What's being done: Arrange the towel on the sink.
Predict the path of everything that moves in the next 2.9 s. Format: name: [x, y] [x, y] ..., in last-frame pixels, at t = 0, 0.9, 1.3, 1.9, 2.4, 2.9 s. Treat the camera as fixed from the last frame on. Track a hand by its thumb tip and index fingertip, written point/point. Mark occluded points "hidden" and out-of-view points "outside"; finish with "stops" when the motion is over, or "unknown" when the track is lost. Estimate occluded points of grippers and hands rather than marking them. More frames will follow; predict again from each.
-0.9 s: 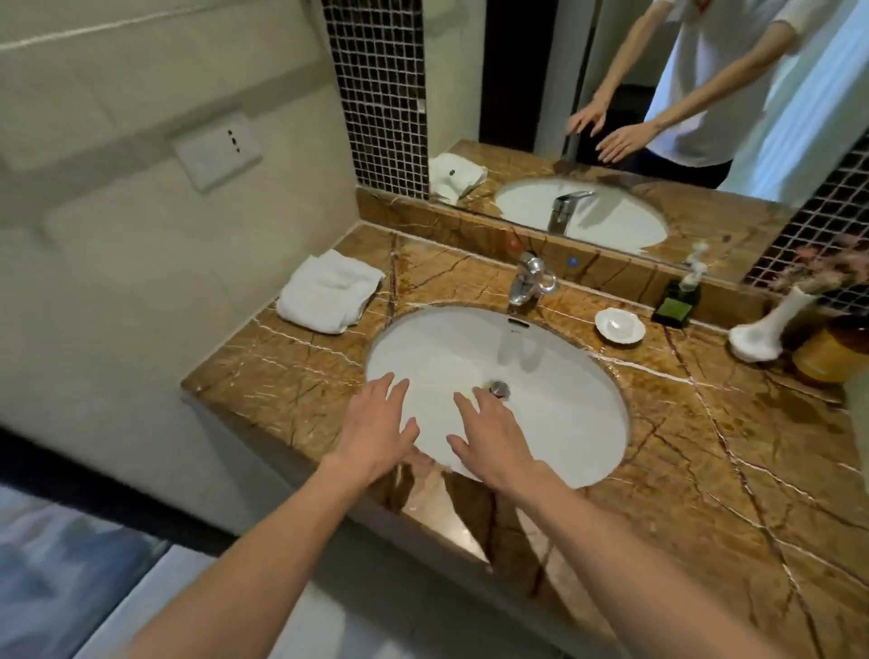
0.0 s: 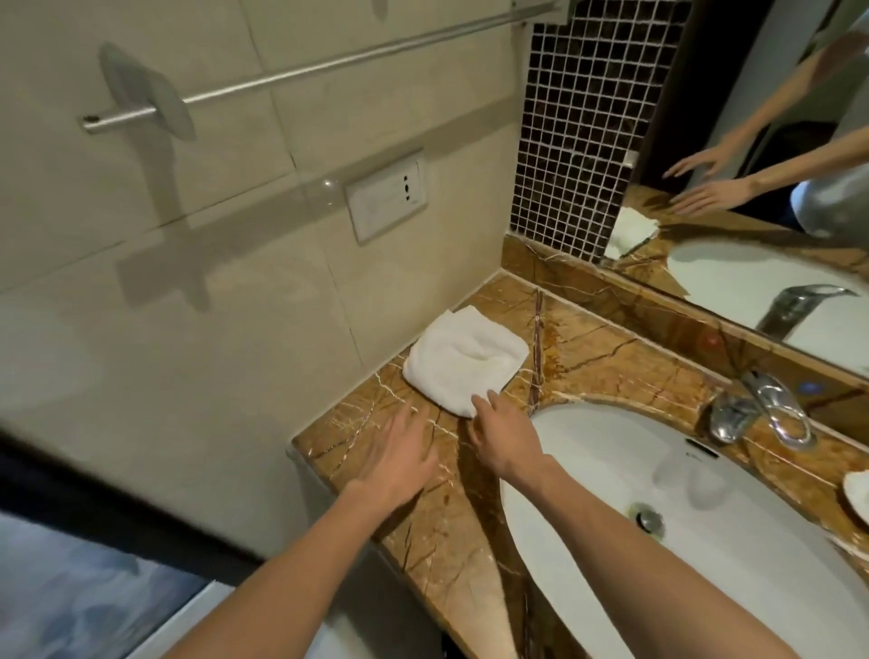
left hand: [435, 444]/[423, 398] [453, 337]/[434, 319] [460, 344]/[429, 329] [436, 340]/[417, 324] [457, 371]/[458, 346] [450, 370]/[453, 347]
right hand: [472, 427]/[473, 397] [500, 332]/[490, 309] [510, 335]/[505, 333] [487, 330]/[500, 322] [470, 351]/[476, 326] [461, 354]/[474, 330]

